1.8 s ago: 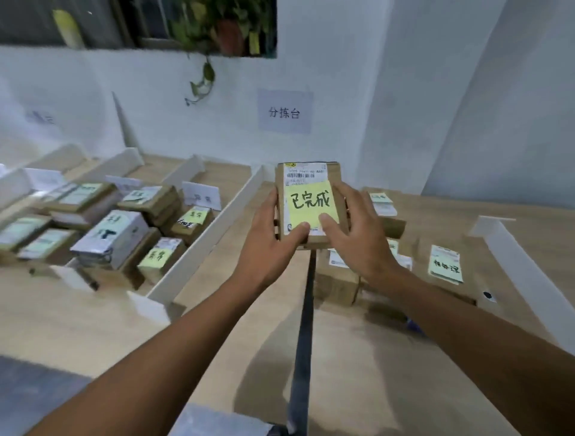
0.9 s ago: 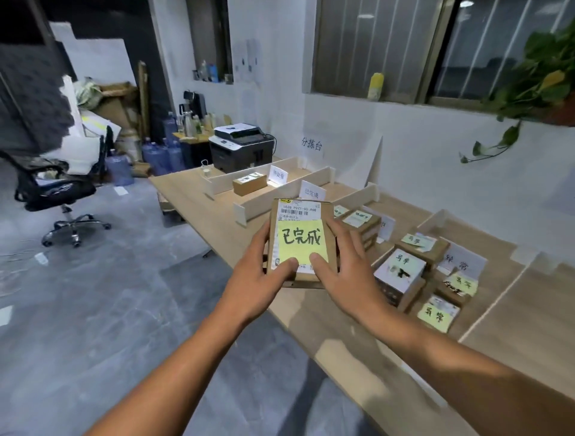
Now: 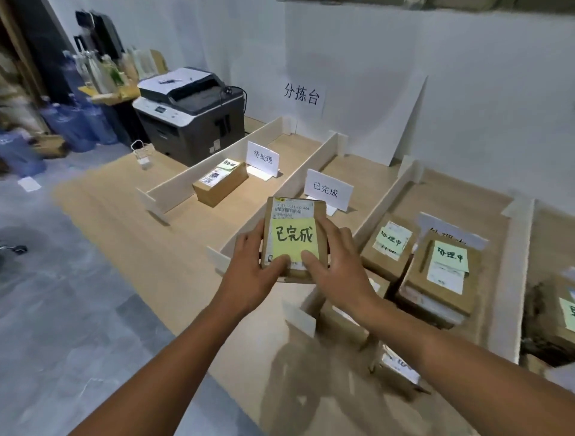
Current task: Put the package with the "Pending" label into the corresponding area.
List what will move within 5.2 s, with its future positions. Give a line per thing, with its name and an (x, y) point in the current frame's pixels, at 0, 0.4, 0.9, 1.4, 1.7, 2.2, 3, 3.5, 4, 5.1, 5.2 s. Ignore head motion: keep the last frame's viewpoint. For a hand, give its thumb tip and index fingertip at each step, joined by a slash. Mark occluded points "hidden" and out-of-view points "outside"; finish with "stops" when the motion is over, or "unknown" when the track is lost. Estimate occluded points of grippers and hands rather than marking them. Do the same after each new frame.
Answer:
small cardboard box with yellow Completed note: (295, 238) (291, 204) (298, 207) stops
left hand: (289, 250)/(272, 213) (279, 207)/(281, 191) (287, 207)/(289, 199) (410, 217)/(415, 200) outside unknown
right hand: (304, 249)/(320, 210) (292, 208)/(308, 194) (298, 208)/(312, 197) (450, 225)/(481, 206) outside unknown

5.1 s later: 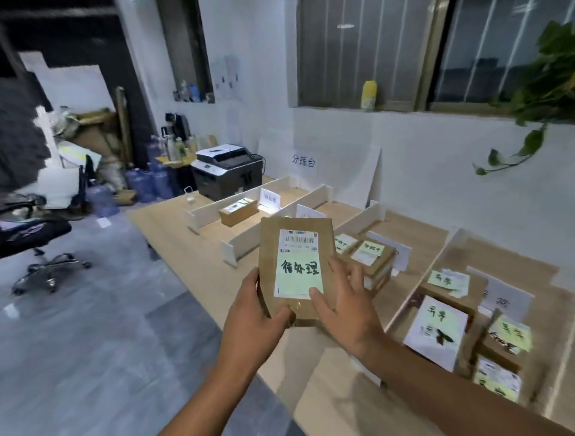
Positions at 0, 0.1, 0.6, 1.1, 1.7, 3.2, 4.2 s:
flat cardboard box with green Pending note: (297, 269) (269, 254) (199, 193) (177, 174) (221, 186) hidden hidden
left hand: (291, 310)/(276, 264) (262, 289)/(249, 250) (193, 208)/(183, 183) (168, 184)/(163, 164) (214, 192)/(216, 184) (244, 198)/(265, 187) outside
right hand: (313, 287)/(326, 254) (284, 268)/(296, 239) (210, 205)/(217, 188) (185, 184)/(194, 173) (224, 195)/(235, 190) (246, 210)/(265, 209) unknown

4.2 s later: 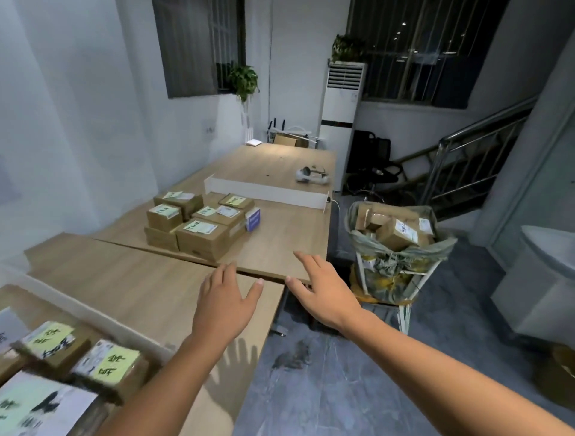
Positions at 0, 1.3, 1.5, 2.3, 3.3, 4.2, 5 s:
tall cardboard box with green Pending note: (203, 237) (206, 226) (204, 231) (225, 212) (174, 424) hidden hidden
left hand: (257, 278)/(231, 260) (214, 227)/(204, 232) (213, 233)/(202, 237) (239, 217)/(224, 219) (224, 415)/outside unknown
right hand: (287, 274)/(296, 248) (225, 224)/(224, 221) (222, 231)/(221, 224) (239, 213)/(235, 206) (200, 394)/(153, 375) unknown

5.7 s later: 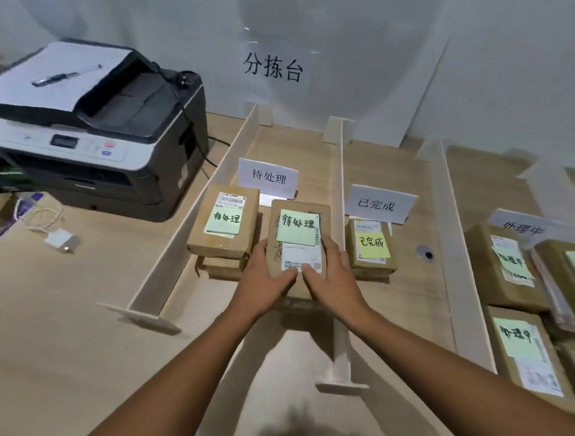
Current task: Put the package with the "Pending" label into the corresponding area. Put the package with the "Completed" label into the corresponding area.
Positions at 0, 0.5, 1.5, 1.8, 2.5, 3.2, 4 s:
tall cardboard box with green Pending note: (299, 245) (297, 222) (307, 239) stops
left hand: (299, 267)/(273, 237) (296, 237)/(282, 218) outside unknown
right hand: (304, 263)/(322, 229) (299, 234)/(315, 214) outside unknown

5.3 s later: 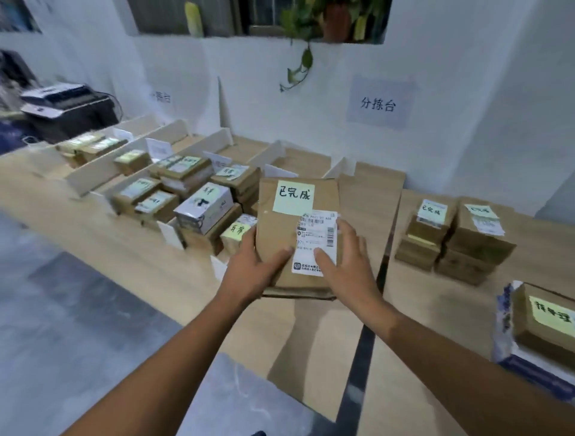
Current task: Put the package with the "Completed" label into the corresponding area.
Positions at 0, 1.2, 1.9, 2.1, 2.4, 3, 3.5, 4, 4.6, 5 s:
large cardboard box with green Completed note: (299, 234) (50, 189) (90, 150) (96, 155) (102, 171) (103, 177) stops
left hand: (290, 248)/(261, 224) (15, 183)/(2, 182) (58, 138)/(59, 132) (71, 144)/(66, 134) (80, 160)/(82, 154) (87, 169)/(90, 163) (71, 134)/(104, 127) (72, 171)/(129, 159) (187, 268)/(233, 239) (345, 282)/(365, 254)
right hand: (318, 249)/(337, 217) (45, 181)/(59, 162) (79, 145)/(99, 135) (84, 149)/(103, 140) (88, 162)/(105, 154) (87, 167)/(108, 160) (89, 140)/(108, 132) (77, 192)/(100, 184) (152, 314)/(196, 325) (346, 329)/(404, 340)

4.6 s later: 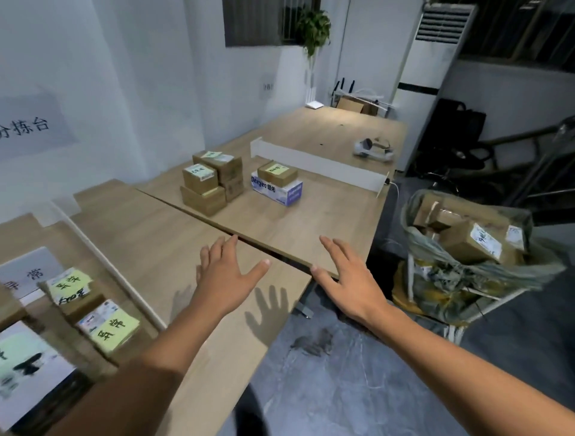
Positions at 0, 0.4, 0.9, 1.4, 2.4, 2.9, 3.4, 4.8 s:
small square cardboard box with yellow Pending note: (278, 173) (278, 173) (278, 173) (278, 173) (281, 160) (246, 205) outside hidden
left hand: (265, 258)/(232, 235) (281, 192)/(256, 185) (290, 173)/(268, 175) (284, 167)/(266, 172) (291, 162)/(277, 155) (273, 211)/(263, 195) outside unknown
right hand: (314, 264)/(322, 235) (314, 191)/(318, 177) (315, 169)/(315, 160) (299, 162)/(297, 154) (294, 162)/(289, 148) (272, 206)/(247, 181) outside unknown

